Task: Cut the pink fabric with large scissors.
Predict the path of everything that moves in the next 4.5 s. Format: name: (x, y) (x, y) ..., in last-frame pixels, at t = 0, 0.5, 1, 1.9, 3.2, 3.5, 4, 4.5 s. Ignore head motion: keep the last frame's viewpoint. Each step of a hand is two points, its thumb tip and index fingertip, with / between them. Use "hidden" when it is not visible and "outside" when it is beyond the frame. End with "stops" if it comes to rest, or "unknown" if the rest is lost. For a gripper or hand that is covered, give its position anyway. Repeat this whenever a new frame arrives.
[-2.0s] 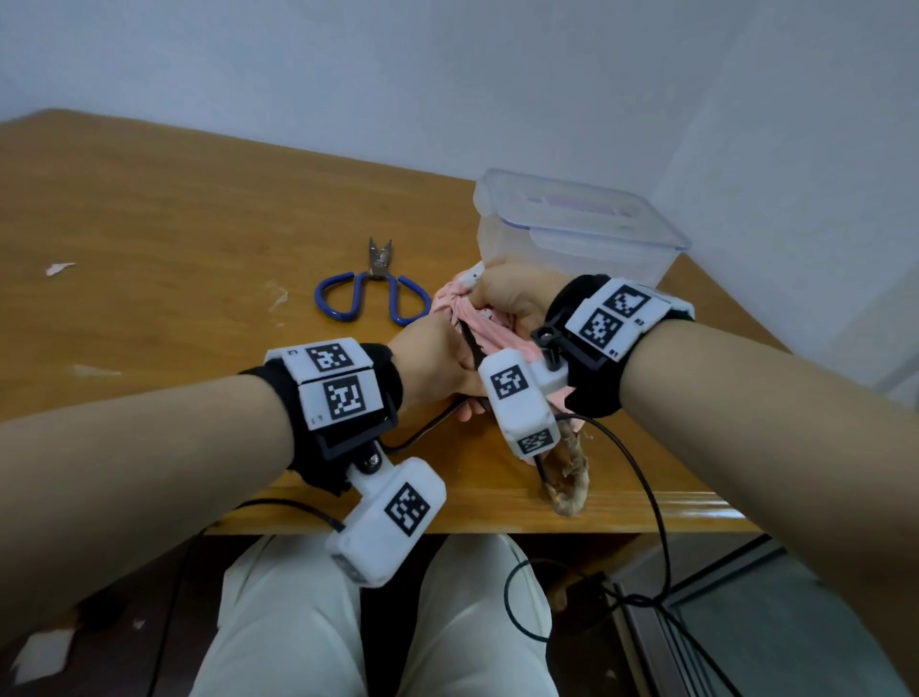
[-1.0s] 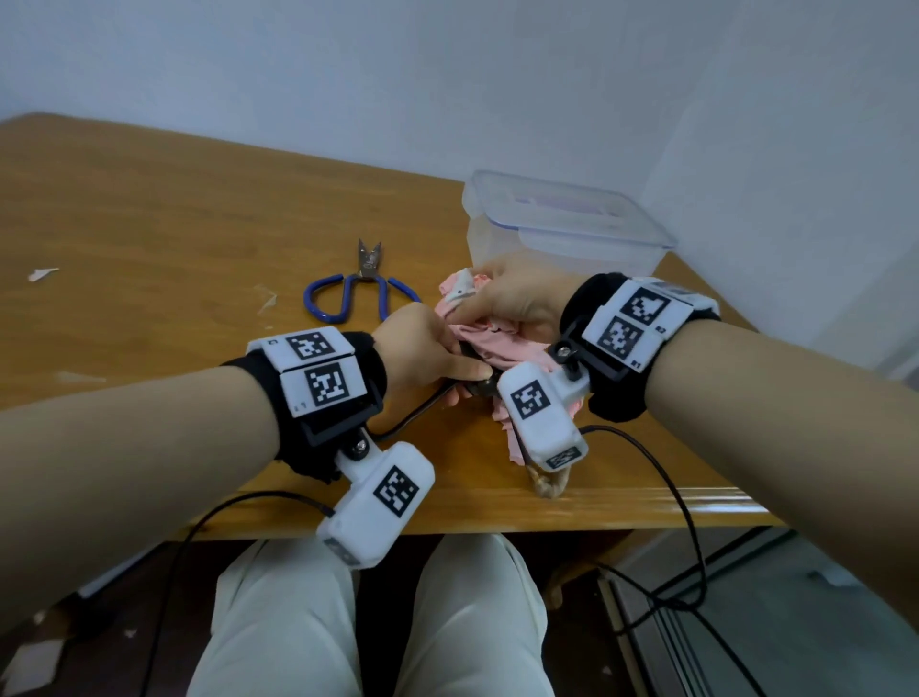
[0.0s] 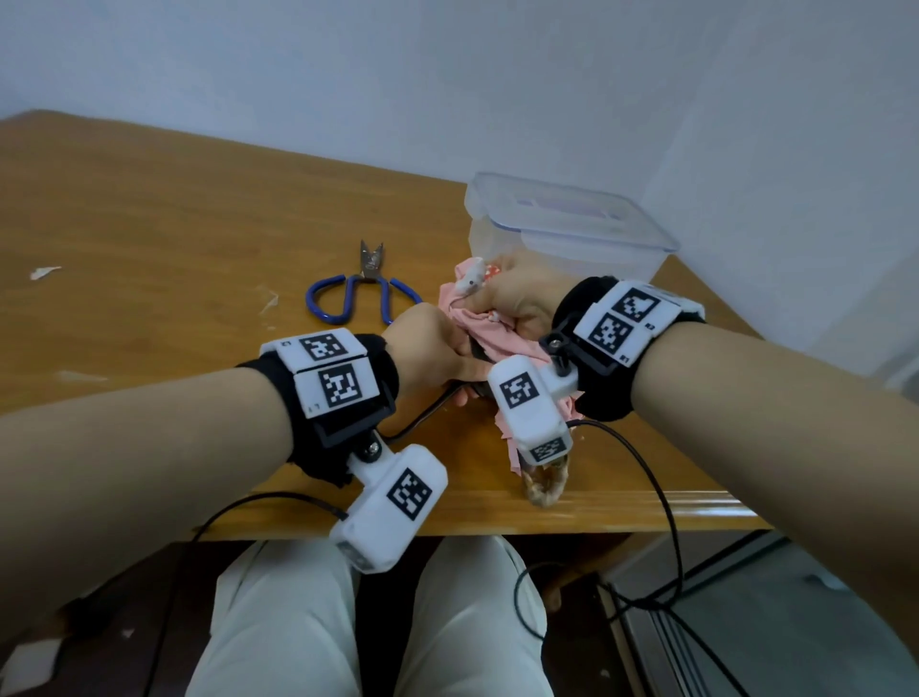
large dark scissors with a wrapped handle: (485, 382) (492, 379) (482, 378) (487, 379) (452, 342) (452, 339) (457, 341) (464, 341)
pink fabric: (503, 342) (515, 320) (498, 338) (514, 321) (520, 378) (532, 342) (505, 309) (487, 308)
left hand: (489, 369)/(467, 385) (492, 358)/(468, 374) (489, 362)/(464, 381) (478, 361)/(455, 368) (453, 326)/(430, 329) (448, 321)/(428, 330) (451, 322)/(439, 338) (463, 327)/(446, 336)
right hand: (453, 321)/(461, 300) (489, 279)/(497, 271) (469, 309)/(471, 301) (508, 255)/(513, 246) (504, 349)/(505, 351) (549, 275)/(547, 260) (500, 234)/(491, 218) (442, 273)/(429, 234)

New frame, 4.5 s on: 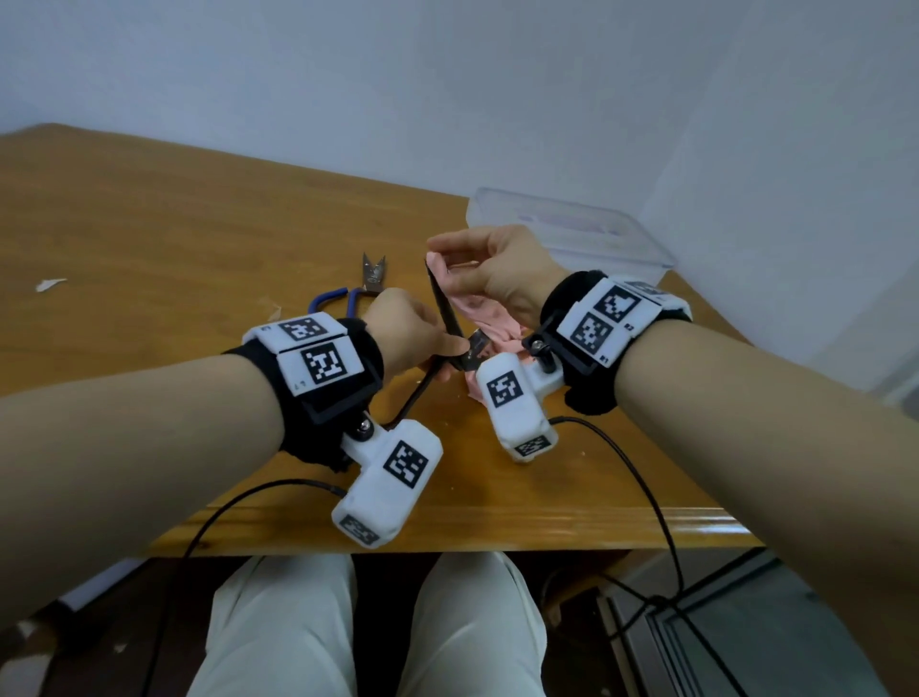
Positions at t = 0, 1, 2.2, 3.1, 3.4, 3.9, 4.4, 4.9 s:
large dark scissors with a wrapped handle: (465, 356) (472, 372) (472, 391) (462, 408) (473, 408) (479, 399) (474, 365) (470, 363)
pink fabric: (488, 323) (484, 329) (513, 378) (508, 395) (511, 396) (512, 392) (515, 373) (511, 369)
left hand: (464, 342)/(448, 351) (477, 355)/(458, 364) (464, 378)/(451, 390) (455, 397)/(446, 412) (468, 403)/(450, 411) (477, 394)/(457, 395) (472, 363)/(453, 362) (467, 358)/(448, 360)
right hand: (444, 289)/(432, 250) (445, 304)/(440, 278) (475, 374)/(451, 350) (457, 389)/(459, 389) (457, 380)/(468, 381) (476, 383)/(476, 375) (465, 338)/(466, 328) (463, 344)/(460, 330)

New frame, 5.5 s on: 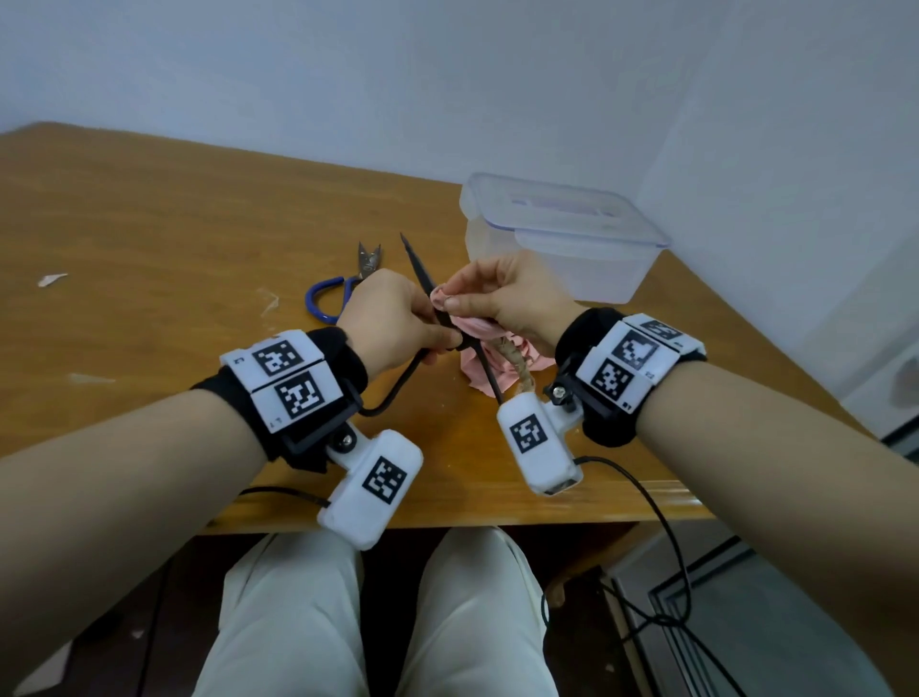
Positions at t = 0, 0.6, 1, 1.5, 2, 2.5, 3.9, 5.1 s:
large dark scissors with a wrapped handle: (465, 339) (468, 337) (465, 342) (458, 346) (462, 351) (466, 355) (474, 357) (475, 359)
pink fabric: (498, 351) (500, 344) (508, 348) (529, 331) (498, 360) stops
left hand: (459, 331)/(444, 339) (460, 336)/(449, 336) (461, 337)/(444, 343) (455, 342)/(441, 348) (458, 347)/(442, 352) (467, 349)/(447, 358) (467, 356)/(453, 364) (473, 360)/(455, 370)
right hand: (447, 309)/(447, 298) (447, 291)/(446, 284) (457, 322)/(441, 297) (528, 257)/(507, 256) (456, 321)/(454, 314) (450, 326)/(452, 328) (464, 328)/(466, 324) (476, 331)/(473, 330)

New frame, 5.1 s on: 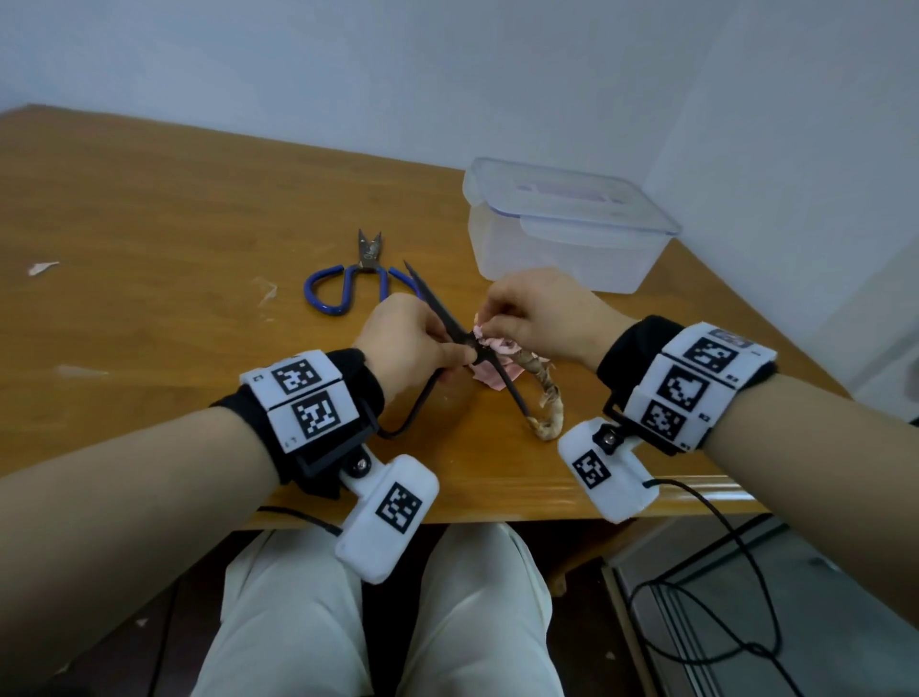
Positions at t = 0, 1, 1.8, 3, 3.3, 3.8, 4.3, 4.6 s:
pink fabric: (503, 359) (501, 368) (513, 361) (519, 344) (517, 352) (518, 348) (527, 347) (529, 344)
right hand: (480, 322)/(477, 321) (475, 332)/(471, 330) (485, 320)/(484, 317) (482, 316)/(464, 304) (474, 319)/(452, 321) (479, 314)/(465, 318) (474, 341)/(465, 341) (495, 336)/(473, 327)

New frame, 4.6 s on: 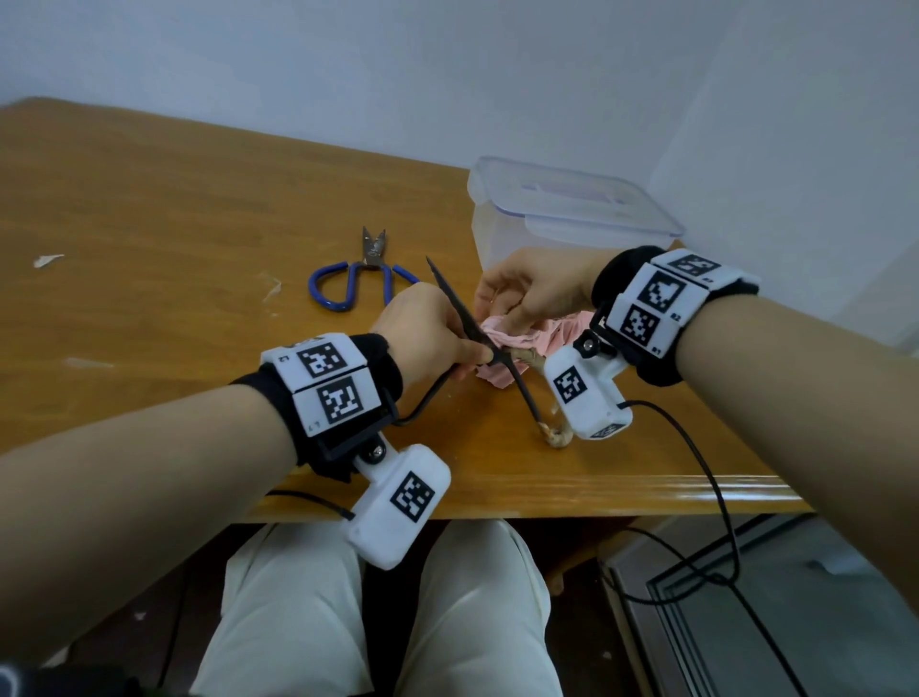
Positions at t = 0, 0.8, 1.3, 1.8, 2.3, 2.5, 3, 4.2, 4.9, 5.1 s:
right hand: (498, 334)/(476, 324) (490, 326)/(479, 332) (493, 326)/(485, 329) (490, 331)/(479, 322) (500, 330)/(491, 328) (495, 332)/(482, 332) (500, 331)/(492, 337) (498, 331)/(489, 334) (504, 329)/(497, 331) (496, 337)/(487, 338)

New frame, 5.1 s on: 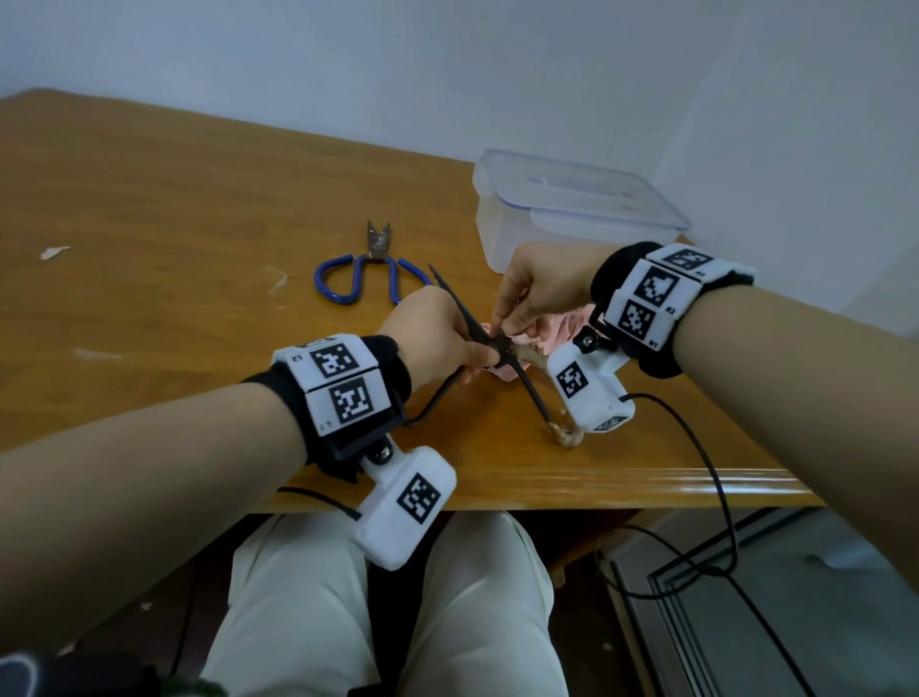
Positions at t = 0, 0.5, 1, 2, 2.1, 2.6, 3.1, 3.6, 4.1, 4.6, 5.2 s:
large dark scissors with a wrapped handle: (504, 351) (499, 350) (499, 352) (494, 351) (494, 351) (494, 352) (494, 353) (494, 353) (493, 354) (492, 355) (482, 350)
pink fabric: (543, 336) (542, 334) (543, 331) (541, 325) (541, 326) (543, 334) (542, 333) (544, 332) (545, 333) (546, 326) (545, 318)
right hand: (502, 330)/(493, 332) (501, 328)/(492, 328) (506, 328)/(497, 328) (529, 320)/(482, 285) (516, 319)/(495, 293) (509, 322)/(500, 326) (511, 319)/(505, 325) (515, 315)/(517, 325) (518, 311)/(513, 319) (527, 306)/(520, 312) (559, 299)/(511, 266)

